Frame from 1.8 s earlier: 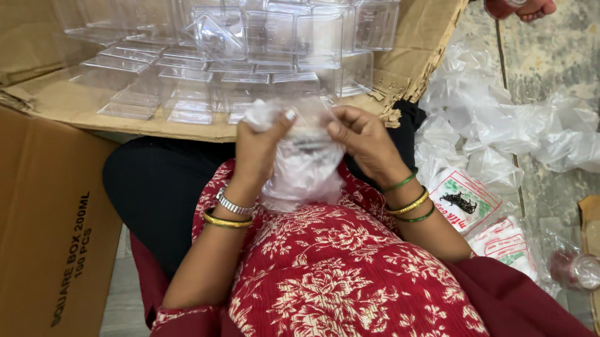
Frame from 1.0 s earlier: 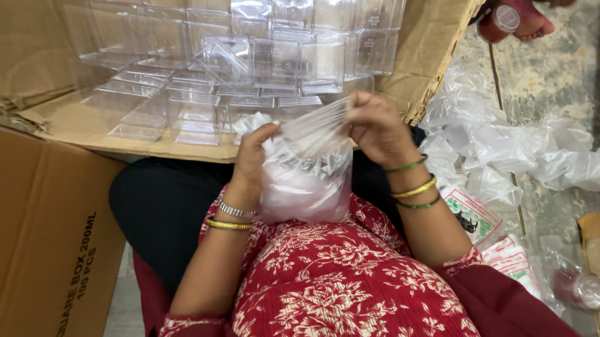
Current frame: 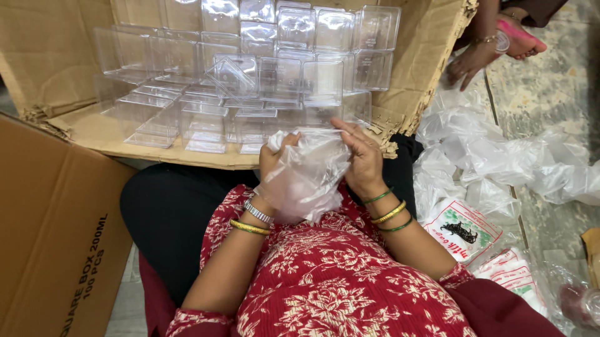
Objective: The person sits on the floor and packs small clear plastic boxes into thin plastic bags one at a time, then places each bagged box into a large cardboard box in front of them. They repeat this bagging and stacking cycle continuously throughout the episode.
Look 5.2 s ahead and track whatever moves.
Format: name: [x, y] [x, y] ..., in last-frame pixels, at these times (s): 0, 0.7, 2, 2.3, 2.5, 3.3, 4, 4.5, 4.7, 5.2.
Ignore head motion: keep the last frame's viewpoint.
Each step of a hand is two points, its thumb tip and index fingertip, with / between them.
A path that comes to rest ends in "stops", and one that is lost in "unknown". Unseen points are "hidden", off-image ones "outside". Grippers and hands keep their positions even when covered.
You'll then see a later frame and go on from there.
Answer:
bunch of thin plastic bags: [286, 178] [309, 189] [276, 191] [253, 195] [252, 191] [217, 197] [204, 171] [235, 181] [245, 188] [269, 185]
thin clear plastic bag: [311, 173] [342, 195] [308, 178] [293, 183] [290, 183] [246, 194] [243, 103] [247, 127] [253, 155] [349, 212]
small clear plastic box: hidden hidden hidden [281, 127] [281, 127] [281, 127] [266, 136] [273, 143] [274, 159] [356, 217]
left hand: [300, 146]/[299, 146] [324, 156]/[323, 161] [312, 169]/[307, 147] [282, 159]/[279, 153] [278, 158]/[277, 154] [230, 168]/[235, 168] [242, 132]/[237, 126] [246, 140]/[251, 154] [249, 147]/[254, 154] [306, 157]/[299, 160]
right hand: [343, 135]/[333, 123] [355, 158]/[334, 157] [321, 154]/[331, 159] [322, 162]/[320, 152] [317, 151]/[313, 160] [299, 180]/[297, 173] [287, 135]/[274, 114] [297, 131]/[283, 119] [299, 137]/[288, 121] [378, 192]/[355, 183]

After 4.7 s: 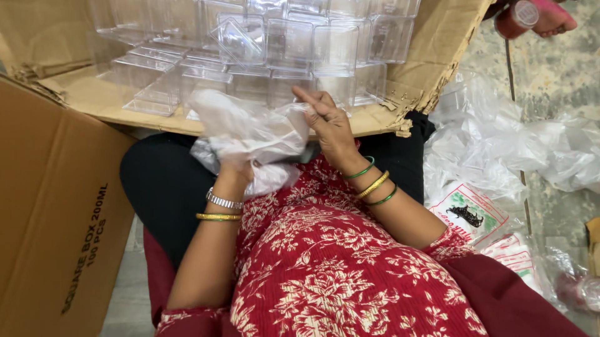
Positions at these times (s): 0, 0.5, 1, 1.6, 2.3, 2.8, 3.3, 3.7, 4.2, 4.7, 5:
bunch of thin plastic bags: [248, 161] [273, 158] [272, 155] [276, 162] [274, 162] [284, 158] [289, 161] [289, 166] [294, 171] [287, 140] [303, 145]
thin clear plastic bag: [258, 126] [354, 189] [482, 128] [475, 134] hidden hidden hidden hidden hidden hidden hidden
small clear plastic box: [279, 131] [360, 194] [481, 133] [475, 136] hidden hidden hidden hidden hidden hidden hidden
small clear plastic box: [335, 50] [335, 50] [335, 50] [340, 35] [341, 46] [334, 92] [334, 92] [334, 92] [334, 92] [334, 92] [332, 99]
thin clear plastic bag: hidden hidden hidden hidden hidden hidden [313, 163] [316, 175] [325, 164] [316, 122] [329, 126]
left hand: [253, 118]/[258, 126] [313, 131]/[304, 133] [289, 125]/[282, 108] [270, 127]/[274, 128] [261, 126]/[270, 124] [277, 121]/[286, 122] [293, 128]/[284, 117] [299, 131]/[292, 126] [292, 121]/[303, 123] [293, 97]/[284, 105] [305, 105]/[298, 95]
right hand: [306, 110]/[295, 92] [384, 170]/[360, 159] [489, 137]/[510, 150] [310, 40]/[324, 10] [326, 54]/[329, 28] [310, 134]/[314, 126] [329, 136]/[325, 135] [336, 126]/[335, 125] [348, 114]/[338, 126] [333, 93]/[334, 69] [355, 98]/[346, 77]

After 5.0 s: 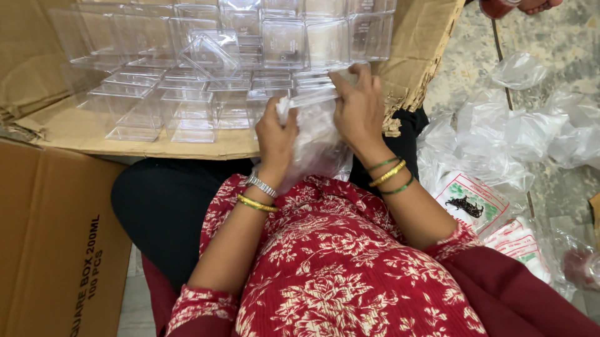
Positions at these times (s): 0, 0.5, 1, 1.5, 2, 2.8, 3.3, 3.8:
bunch of thin plastic bags: [295, 150] [296, 156] [296, 158] [302, 162] [302, 164] [295, 173] [278, 184] [252, 146]
small clear plastic box: [317, 105] [331, 134] [340, 199] [477, 121] [457, 125] hidden hidden hidden
thin clear plastic bag: [317, 131] [326, 144] [338, 199] [477, 120] [462, 122] stops
thin clear plastic bag: hidden hidden hidden hidden hidden [313, 180] [296, 178] [261, 141]
left hand: [293, 110]/[285, 100] [312, 124]/[306, 124] [312, 134]/[315, 136] [300, 128]/[305, 122] [318, 142]/[311, 129] [300, 143]/[295, 136] [260, 135]/[272, 136] [242, 115]/[225, 107]
right hand: [342, 98]/[330, 79] [361, 112]/[356, 89] [352, 154]/[326, 154] [492, 134]/[494, 128] [465, 121]/[480, 117] [328, 131]/[331, 126] [320, 116]/[313, 126] [279, 101]/[269, 75]

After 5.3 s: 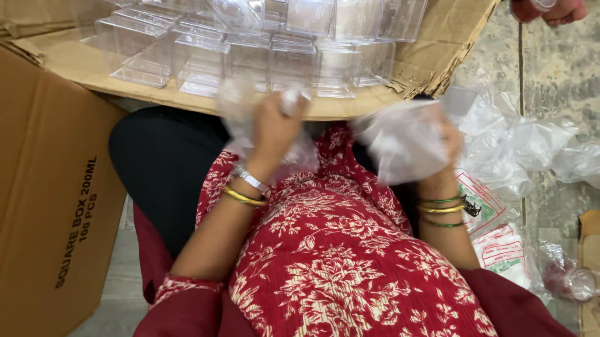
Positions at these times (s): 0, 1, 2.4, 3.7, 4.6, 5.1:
bunch of thin plastic bags: [267, 131] [163, 102] [274, 132] [240, 106] [265, 131] [290, 140]
thin clear plastic bag: [405, 140] [467, 119] [467, 119] hidden hidden hidden
small clear plastic box: [412, 140] [474, 119] hidden hidden hidden hidden
thin clear plastic bag: hidden hidden [300, 133] [298, 113] [343, 175] [486, 127]
small clear plastic box: hidden [197, 67] [320, 78] [312, 84] [344, 175] [484, 131]
small clear plastic box: hidden [151, 54] [271, 75] stops
left hand: [302, 96]/[294, 102] [172, 57]/[139, 48] [298, 116]/[294, 110] [289, 83]/[273, 76] [314, 110]/[312, 121] [301, 104]/[306, 99]
right hand: [417, 128]/[413, 125] [232, 100]/[231, 43] [320, 124]/[319, 119] [334, 87]/[322, 64] [349, 142]/[330, 136] [506, 139]/[506, 136]

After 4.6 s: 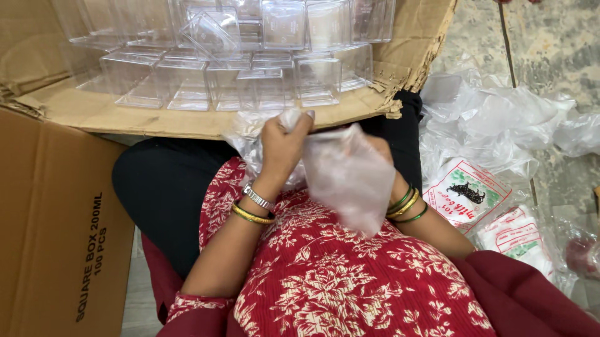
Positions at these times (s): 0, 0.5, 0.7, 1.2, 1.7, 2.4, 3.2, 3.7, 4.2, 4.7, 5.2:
bunch of thin plastic bags: [267, 145] [292, 150] [301, 153] [301, 154] [296, 162] [290, 167] [276, 143] [279, 145] [284, 149] [275, 148] [251, 100]
thin clear plastic bag: [347, 178] [489, 109] [508, 117] [511, 118] [511, 118] [511, 118] [511, 118] [511, 118] [511, 118] hidden hidden
small clear plastic box: [349, 178] [487, 114] [504, 120] [503, 120] hidden hidden hidden hidden hidden hidden hidden
small clear plastic box: [260, 91] [260, 91] [260, 91] [260, 91] [260, 91] [260, 91] [276, 100] [294, 116] [321, 191] [493, 117] [497, 107]
thin clear plastic bag: hidden hidden hidden [316, 149] [318, 147] [305, 142] [280, 119] [294, 130] [318, 187] [493, 113] [501, 102]
left hand: [311, 118]/[311, 128] [298, 114]/[302, 108] [302, 115]/[305, 108] [303, 112]/[310, 116] [303, 128]/[297, 135] [271, 119]/[278, 126] [257, 97]/[248, 89] [263, 100]/[267, 102] [299, 112]/[300, 123] [273, 105]/[267, 108] [264, 51]/[246, 46]
right hand: [350, 144]/[330, 141] [512, 119]/[511, 115] [506, 125]/[518, 124] [320, 129]/[320, 126] [329, 111]/[333, 104] [337, 86]/[334, 97] [305, 90]/[292, 70] [322, 84]/[313, 67] [327, 140]/[309, 138] [522, 109]/[507, 116] [421, 38]/[428, 23]

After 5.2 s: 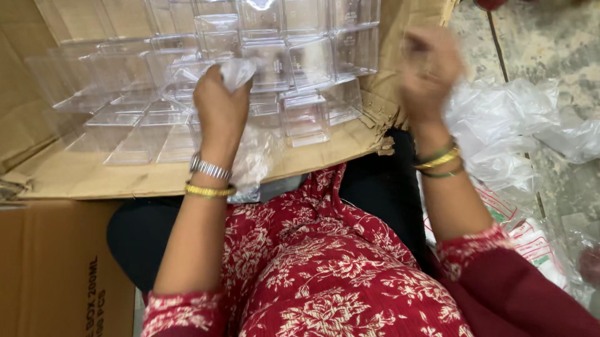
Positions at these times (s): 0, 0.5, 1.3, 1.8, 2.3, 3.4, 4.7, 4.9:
bunch of thin plastic bags: [244, 126] [262, 119] [244, 113] [222, 200] [280, 166] [256, 176] [238, 173] [239, 168]
small clear plastic box: [354, 51] [357, 55] [361, 50] [308, 120] [310, 112] stops
small clear plastic box: [311, 62] [311, 62] [309, 62] [261, 127] [258, 122] stops
small clear plastic box: [266, 66] [267, 63] [256, 62] [213, 132] stops
thin clear plastic bag: hidden hidden hidden hidden hidden [304, 169] [297, 153] [301, 152]
left hand: [252, 77]/[233, 73] [266, 80]/[250, 73] [245, 81]/[224, 72] [211, 155]/[183, 138] [256, 130]/[295, 108] [288, 153]/[280, 141] [283, 156]/[268, 135] [286, 159]/[270, 132]
right hand: [409, 49]/[415, 34] [352, 54]/[388, 17] [371, 48]/[380, 31] [326, 129]/[334, 96] [332, 123]/[332, 106] [331, 147]/[325, 127] [336, 145]/[335, 126] [341, 143]/[340, 131]

